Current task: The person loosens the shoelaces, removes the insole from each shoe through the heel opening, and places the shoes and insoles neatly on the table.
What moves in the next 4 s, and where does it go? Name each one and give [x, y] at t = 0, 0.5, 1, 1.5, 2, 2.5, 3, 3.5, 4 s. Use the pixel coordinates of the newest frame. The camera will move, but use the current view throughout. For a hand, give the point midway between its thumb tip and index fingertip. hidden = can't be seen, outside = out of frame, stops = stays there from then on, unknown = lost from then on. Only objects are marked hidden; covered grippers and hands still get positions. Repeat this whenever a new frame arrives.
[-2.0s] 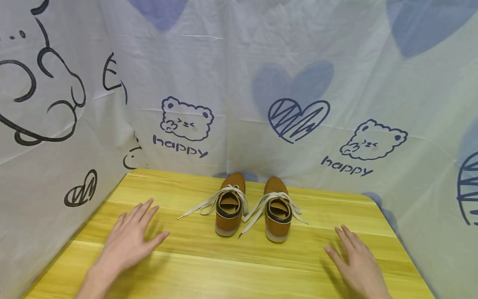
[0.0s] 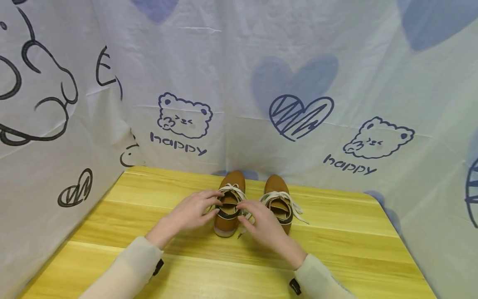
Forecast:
brown shoe with white laces: [229, 205] [230, 205] [231, 211] [232, 225] [235, 242] [240, 260] [240, 266] stops
left hand: [221, 204] [221, 206] [224, 215] [228, 229] [229, 224] [228, 231] [230, 241] [231, 246] [232, 247]
right hand: [236, 209] [231, 214] [233, 222] [238, 239] [250, 258] [263, 272] [270, 272] [276, 260] [275, 236]

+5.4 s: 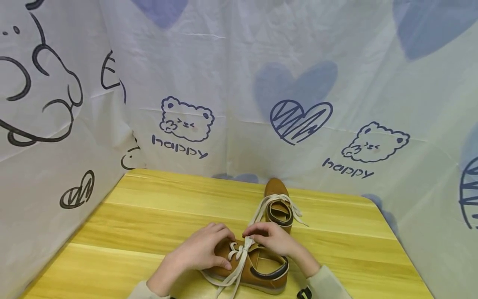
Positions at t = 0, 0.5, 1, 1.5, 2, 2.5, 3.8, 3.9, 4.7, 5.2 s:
right hand: [244, 231] [247, 232] [247, 227] [248, 224] [250, 221] [251, 219] [260, 215] [261, 214] [269, 211] [274, 208]

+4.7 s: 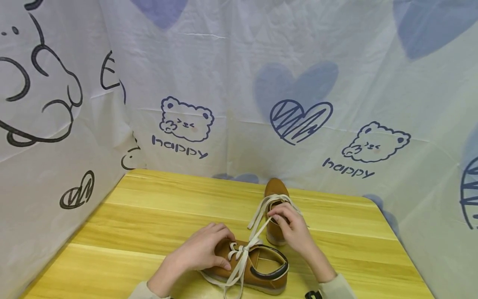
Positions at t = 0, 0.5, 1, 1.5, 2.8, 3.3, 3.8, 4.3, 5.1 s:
right hand: [268, 211] [274, 208] [278, 206] [284, 204] [304, 199] [311, 198] [320, 197] [329, 197] [343, 197]

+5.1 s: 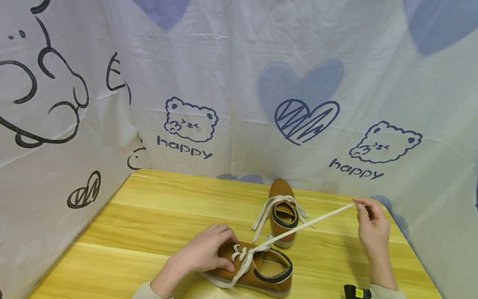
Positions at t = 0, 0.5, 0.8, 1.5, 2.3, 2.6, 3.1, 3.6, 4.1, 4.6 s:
right hand: [350, 199] [359, 200] [363, 199] [374, 201] [386, 204] [392, 205] [399, 207] [413, 212] [396, 204] [363, 197]

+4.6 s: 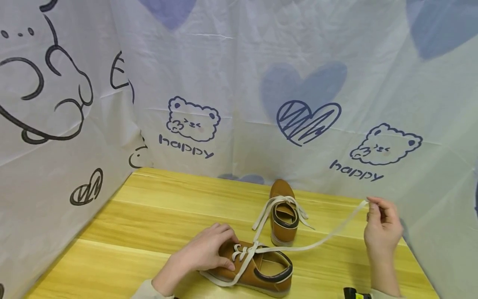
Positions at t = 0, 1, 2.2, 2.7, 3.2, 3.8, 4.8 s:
right hand: [364, 198] [295, 207] [263, 225] [256, 242] [247, 243] stops

